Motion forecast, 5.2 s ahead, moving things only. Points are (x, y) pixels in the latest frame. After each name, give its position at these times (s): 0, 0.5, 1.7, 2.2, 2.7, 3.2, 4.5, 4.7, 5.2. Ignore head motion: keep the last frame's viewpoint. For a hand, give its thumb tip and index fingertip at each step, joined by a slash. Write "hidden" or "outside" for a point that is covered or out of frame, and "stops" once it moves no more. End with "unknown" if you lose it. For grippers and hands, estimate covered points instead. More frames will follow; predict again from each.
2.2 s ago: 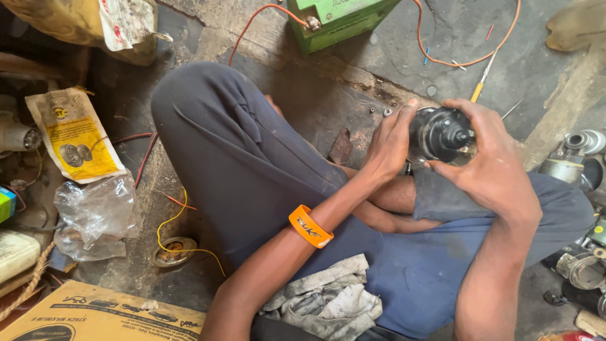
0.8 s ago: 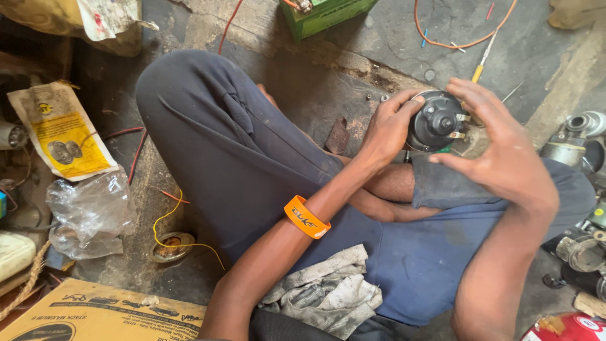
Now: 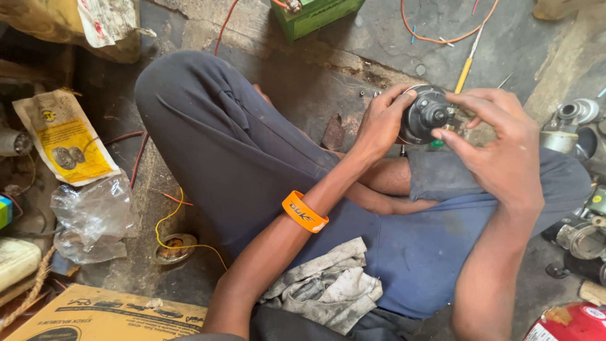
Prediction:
round black and chrome vehicle horn: (426, 114) (431, 118) (434, 113) (431, 115) (429, 117) (427, 117) (432, 141) (430, 147) (430, 150)
left hand: (411, 93)/(421, 91) (419, 85)/(426, 96) (425, 85)/(433, 90) (427, 98)/(430, 92) (428, 101)/(431, 94) (426, 103)/(431, 95) (436, 127)/(437, 118) (437, 132)/(436, 123) (436, 133)/(433, 124)
right hand: (439, 132)/(450, 98) (454, 124)/(453, 114) (456, 126)/(457, 115) (453, 134)/(450, 122) (449, 135)/(447, 124) (445, 136)/(443, 127) (452, 134)/(444, 119) (447, 141)/(442, 128) (447, 140)/(442, 130)

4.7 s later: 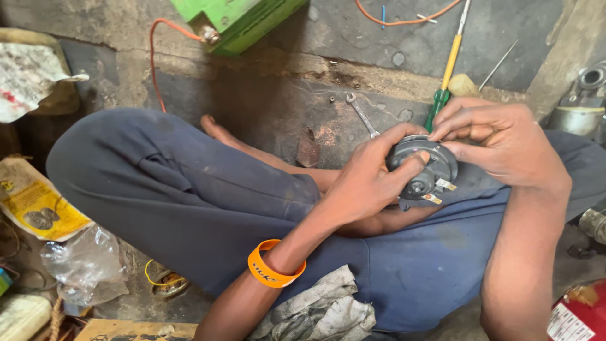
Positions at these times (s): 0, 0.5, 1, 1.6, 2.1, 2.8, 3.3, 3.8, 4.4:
round black and chrome vehicle horn: (421, 168) (422, 172) (412, 172) stops
left hand: (424, 159)/(425, 141) (424, 158)/(423, 141) (415, 148)/(415, 143) (415, 150)/(414, 146) (412, 148)/(409, 144) (408, 149)/(408, 147) (411, 149)/(409, 143) (414, 153)/(410, 144) (408, 148)/(408, 144)
right hand: (445, 153)/(437, 138) (444, 154)/(437, 142) (435, 152)/(425, 142) (433, 157)/(426, 147) (430, 154)/(418, 145) (427, 157)/(417, 146) (433, 153)/(419, 143) (430, 158)/(422, 147) (431, 152)/(419, 142)

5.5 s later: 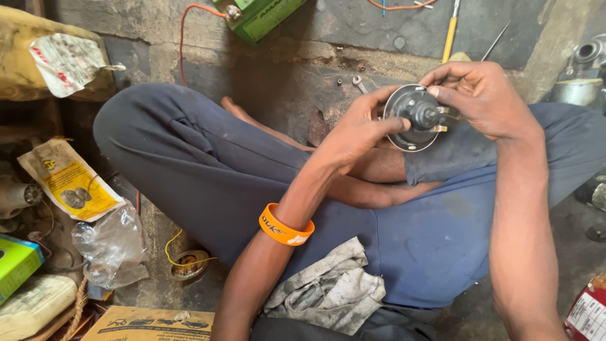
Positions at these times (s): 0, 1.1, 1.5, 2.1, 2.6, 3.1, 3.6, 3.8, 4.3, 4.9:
round black and chrome vehicle horn: (413, 117) (437, 113) (446, 112) (452, 112) (400, 85) (399, 101) (393, 98) (392, 101) (397, 102) (396, 98)
left hand: (406, 125)/(415, 95) (399, 126)/(439, 84) (415, 128)/(450, 108) (423, 137)/(434, 97) (399, 75)/(410, 81) (400, 92)/(413, 86) (392, 88)/(405, 81) (391, 88)/(405, 87) (395, 97)/(404, 97) (388, 90)/(400, 86)
right hand: (432, 93)/(423, 86) (453, 129)/(460, 97) (461, 122)/(474, 113) (475, 119)/(481, 96) (428, 91)/(423, 78) (428, 100)/(420, 89) (422, 92)/(408, 84) (419, 92)/(405, 86) (423, 88)/(409, 92) (420, 84)/(410, 88)

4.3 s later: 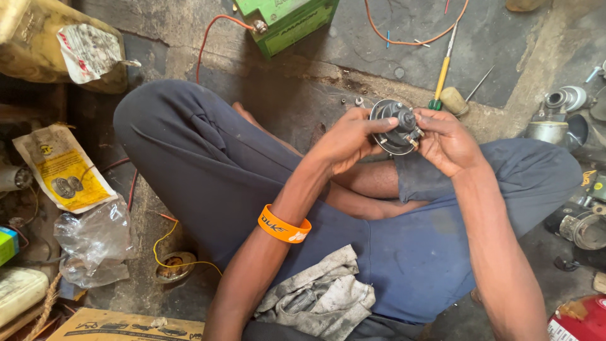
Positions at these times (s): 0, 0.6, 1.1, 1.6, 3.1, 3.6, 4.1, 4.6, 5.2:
round black and chrome vehicle horn: (396, 126) (395, 122) (377, 108) (305, 67) (350, 85) (367, 101) (361, 102) stops
left hand: (395, 120)/(403, 121) (389, 114)/(399, 113) (372, 92)/(380, 87) (285, 55)/(297, 38) (342, 66)/(354, 59) (370, 84)/(379, 78) (363, 81)/(375, 75) stops
right hand: (419, 116)/(407, 119) (417, 112)/(408, 115) (410, 108)/(399, 106) (388, 117)/(386, 105) (404, 72)/(404, 65) (417, 89)/(410, 78) (401, 99)/(395, 89) (397, 102)/(395, 90) (397, 104)/(393, 89)

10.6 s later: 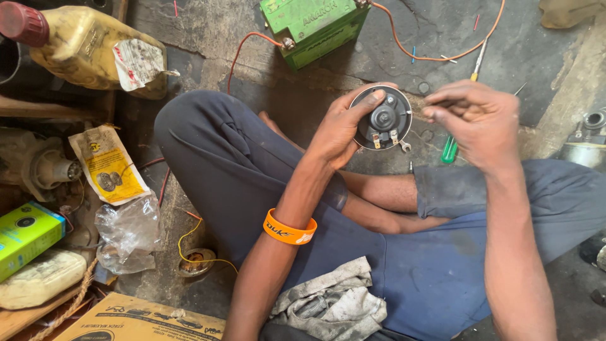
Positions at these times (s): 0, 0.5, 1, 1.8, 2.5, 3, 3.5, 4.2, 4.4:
small metal nut: (423, 108) (407, 115) stops
right hand: (429, 112)/(430, 96) (416, 121)/(415, 110) (413, 123)/(411, 109) (417, 129)/(413, 109) (418, 119)/(418, 109) stops

